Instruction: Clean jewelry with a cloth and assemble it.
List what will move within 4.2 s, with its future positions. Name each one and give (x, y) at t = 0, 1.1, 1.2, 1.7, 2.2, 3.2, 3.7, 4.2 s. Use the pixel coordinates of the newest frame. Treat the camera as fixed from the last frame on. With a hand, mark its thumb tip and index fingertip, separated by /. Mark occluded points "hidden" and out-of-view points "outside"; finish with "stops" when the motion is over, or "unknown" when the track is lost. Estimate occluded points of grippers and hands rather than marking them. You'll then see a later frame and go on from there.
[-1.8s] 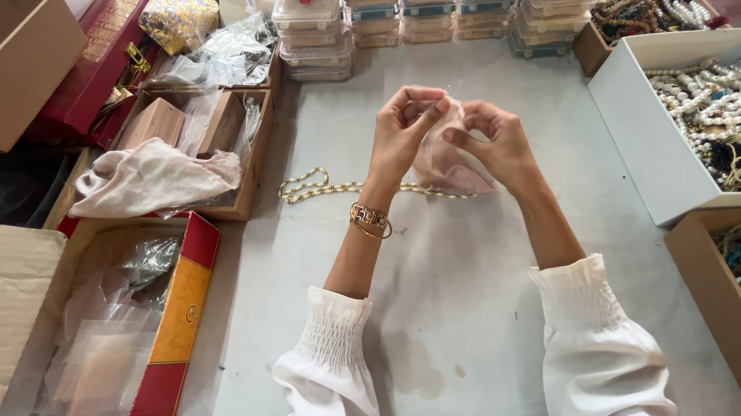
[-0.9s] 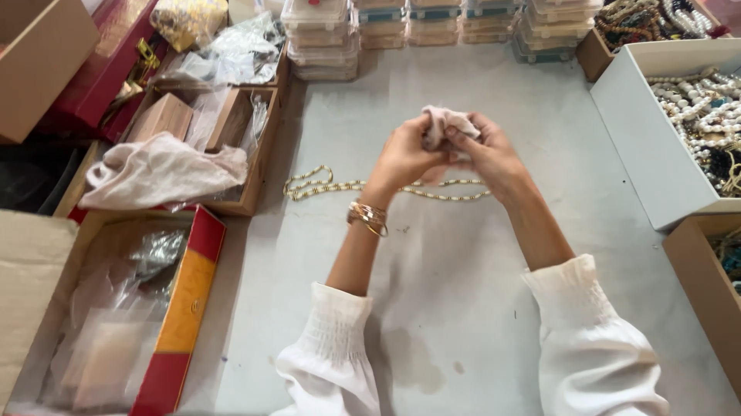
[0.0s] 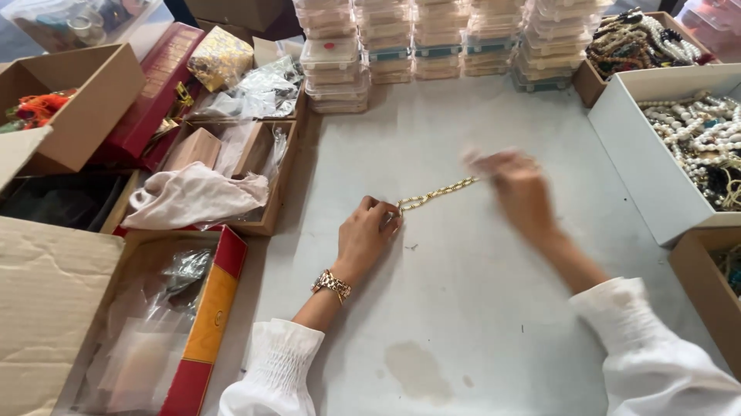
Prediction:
small pale pink cloth: (474, 161) (403, 216) (452, 193) (406, 217) (397, 221) (508, 169) (485, 180) (429, 187)
gold and white beaded necklace: (440, 192) (470, 183) (437, 206) (479, 186) (485, 187) (472, 194) (464, 194) (477, 184)
left hand: (397, 222)/(392, 210) (393, 236)/(388, 204) (393, 236)/(388, 211) (393, 234)/(389, 216) (391, 235)/(385, 217) (390, 232)/(383, 218) (388, 230)/(379, 218) (372, 215)/(375, 194)
right hand: (498, 178)/(481, 165) (427, 226)/(409, 213) (466, 203)/(452, 193) (436, 225)/(415, 216) (431, 228)/(406, 212) (503, 188)/(492, 176) (498, 196)/(484, 182) (451, 211)/(433, 194)

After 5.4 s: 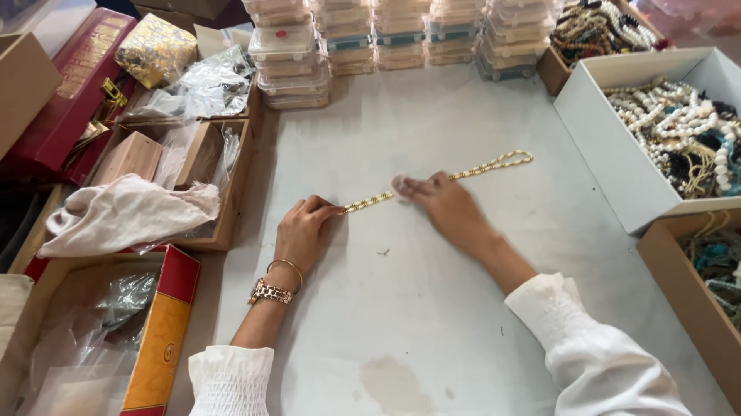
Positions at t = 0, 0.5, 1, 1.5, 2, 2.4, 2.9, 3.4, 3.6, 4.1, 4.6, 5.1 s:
small pale pink cloth: (402, 186) (459, 161) (519, 164) (553, 155) (518, 158) (550, 164) (405, 184) (415, 166) (443, 170) (409, 182) (425, 168) (428, 180)
gold and white beaded necklace: (456, 176) (432, 186) (436, 187) (438, 184) (438, 184) (438, 188) (457, 179) (411, 192) (430, 188) (464, 178) (482, 166) (480, 167)
left hand: (331, 218)/(342, 211) (327, 216)/(342, 210) (328, 217)/(341, 210) (327, 217)/(340, 211) (328, 217)/(342, 210) (326, 217)/(341, 210) (327, 216)/(341, 209) (329, 215)/(341, 209) (330, 214)/(339, 203) (328, 209)/(327, 190) (357, 218)/(354, 206) (364, 225)/(361, 221)
right hand: (432, 197)/(409, 187) (481, 170)/(470, 159) (506, 160)/(516, 162) (539, 145)/(541, 148) (501, 158)/(511, 153) (538, 146)/(540, 150) (426, 202)/(412, 188) (438, 187)/(420, 167) (461, 187)/(445, 176) (437, 198)/(412, 181) (442, 190)/(429, 179) (447, 191)/(432, 179)

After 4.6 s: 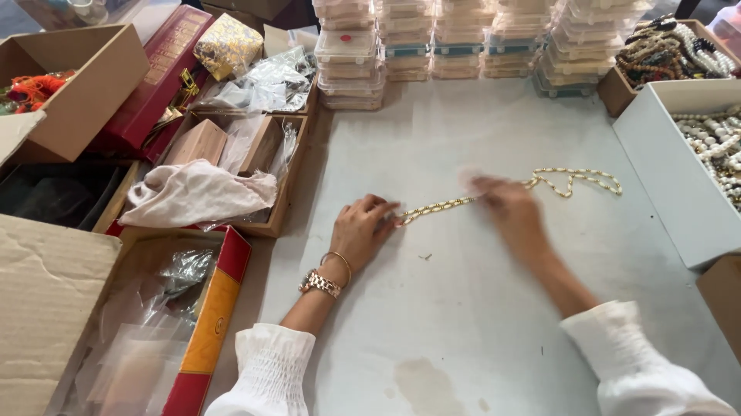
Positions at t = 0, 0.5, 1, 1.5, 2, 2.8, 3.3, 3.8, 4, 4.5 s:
small pale pink cloth: (470, 180) (471, 192) (410, 217) (488, 187) (551, 177) (446, 202) (534, 178) (494, 190) (548, 177) (508, 184)
gold and white beaded necklace: (530, 183) (527, 184) (525, 188) (538, 186) (508, 201) (532, 189) (511, 195) (483, 202) (517, 196) (496, 197)
left hand: (399, 223)/(397, 212) (405, 230)/(402, 226) (408, 238)/(400, 197) (407, 237)/(403, 205) (405, 236)/(406, 218) (416, 242)/(414, 231) (403, 229)/(397, 224) (397, 224)/(389, 218) (399, 222)/(392, 216) (397, 222)/(389, 211)
right hand: (485, 203)/(474, 191) (490, 205)/(476, 192) (445, 231)/(423, 214) (500, 210)/(485, 198) (559, 191)/(547, 179) (467, 225)/(449, 208) (538, 196)/(526, 184) (511, 204)/(492, 191) (554, 191)/(541, 178) (525, 199)/(506, 185)

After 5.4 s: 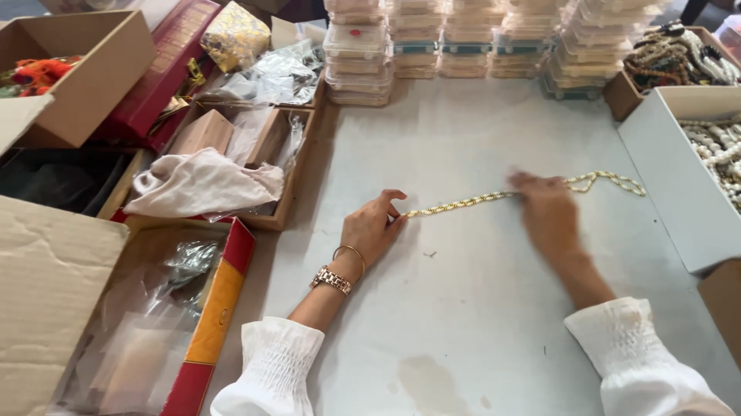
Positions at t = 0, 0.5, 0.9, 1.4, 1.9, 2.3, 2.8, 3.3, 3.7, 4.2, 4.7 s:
small pale pink cloth: (518, 184) (488, 188) (482, 181) (513, 181) (512, 182) (521, 179) (520, 179) (476, 179) (563, 179) (555, 179) (550, 175)
gold and white beaded necklace: (504, 195) (545, 182) (541, 183) (499, 194) (500, 193) (495, 191) (457, 187) stops
left hand: (402, 217)/(399, 199) (400, 217)/(393, 209) (400, 217)/(391, 207) (401, 218)/(392, 206) (399, 215)/(388, 206) (365, 197)/(360, 195) (332, 190)/(328, 183) (384, 214)/(379, 186) stops
right hand: (522, 198)/(508, 181) (506, 207)/(485, 191) (502, 203)/(483, 183) (517, 198)/(503, 180) (530, 199)/(512, 183) (534, 193)/(525, 181) (534, 193)/(523, 181) (502, 202)/(484, 179) (574, 195)/(558, 180) (565, 196)/(550, 181) (560, 195)/(543, 177)

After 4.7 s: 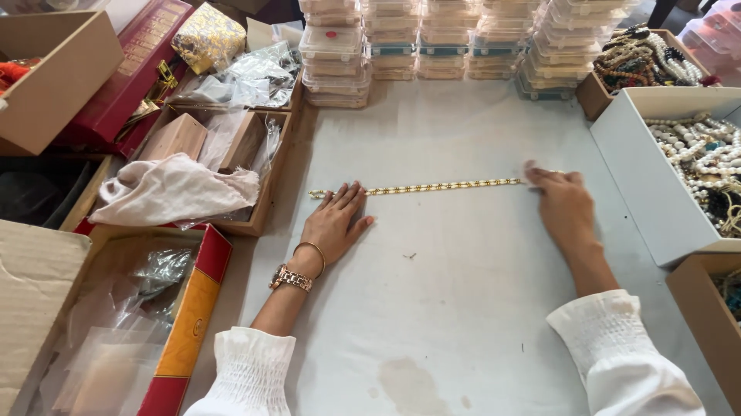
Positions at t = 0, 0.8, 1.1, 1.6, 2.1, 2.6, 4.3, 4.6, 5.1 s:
small pale pink cloth: (531, 174) (472, 193) (395, 145) (386, 145) stops
gold and white beaded necklace: (440, 186) (438, 188) (478, 184) (465, 194) (479, 194) (515, 187) stops
left hand: (371, 219)/(361, 188) (323, 196)/(316, 167) (327, 195)/(317, 167) (369, 213)/(372, 197) (391, 223)/(397, 216) (404, 217)/(424, 220) (418, 223)/(413, 218) (423, 218)/(412, 214) (422, 211)/(419, 210)
right hand: (541, 193)/(525, 176) (477, 183)/(477, 174) (409, 162)/(415, 138) (475, 196)/(472, 191) (480, 193)/(477, 182) (454, 211)/(449, 203) (456, 210)/(450, 202) (452, 210)/(446, 201) (451, 215)/(442, 204)

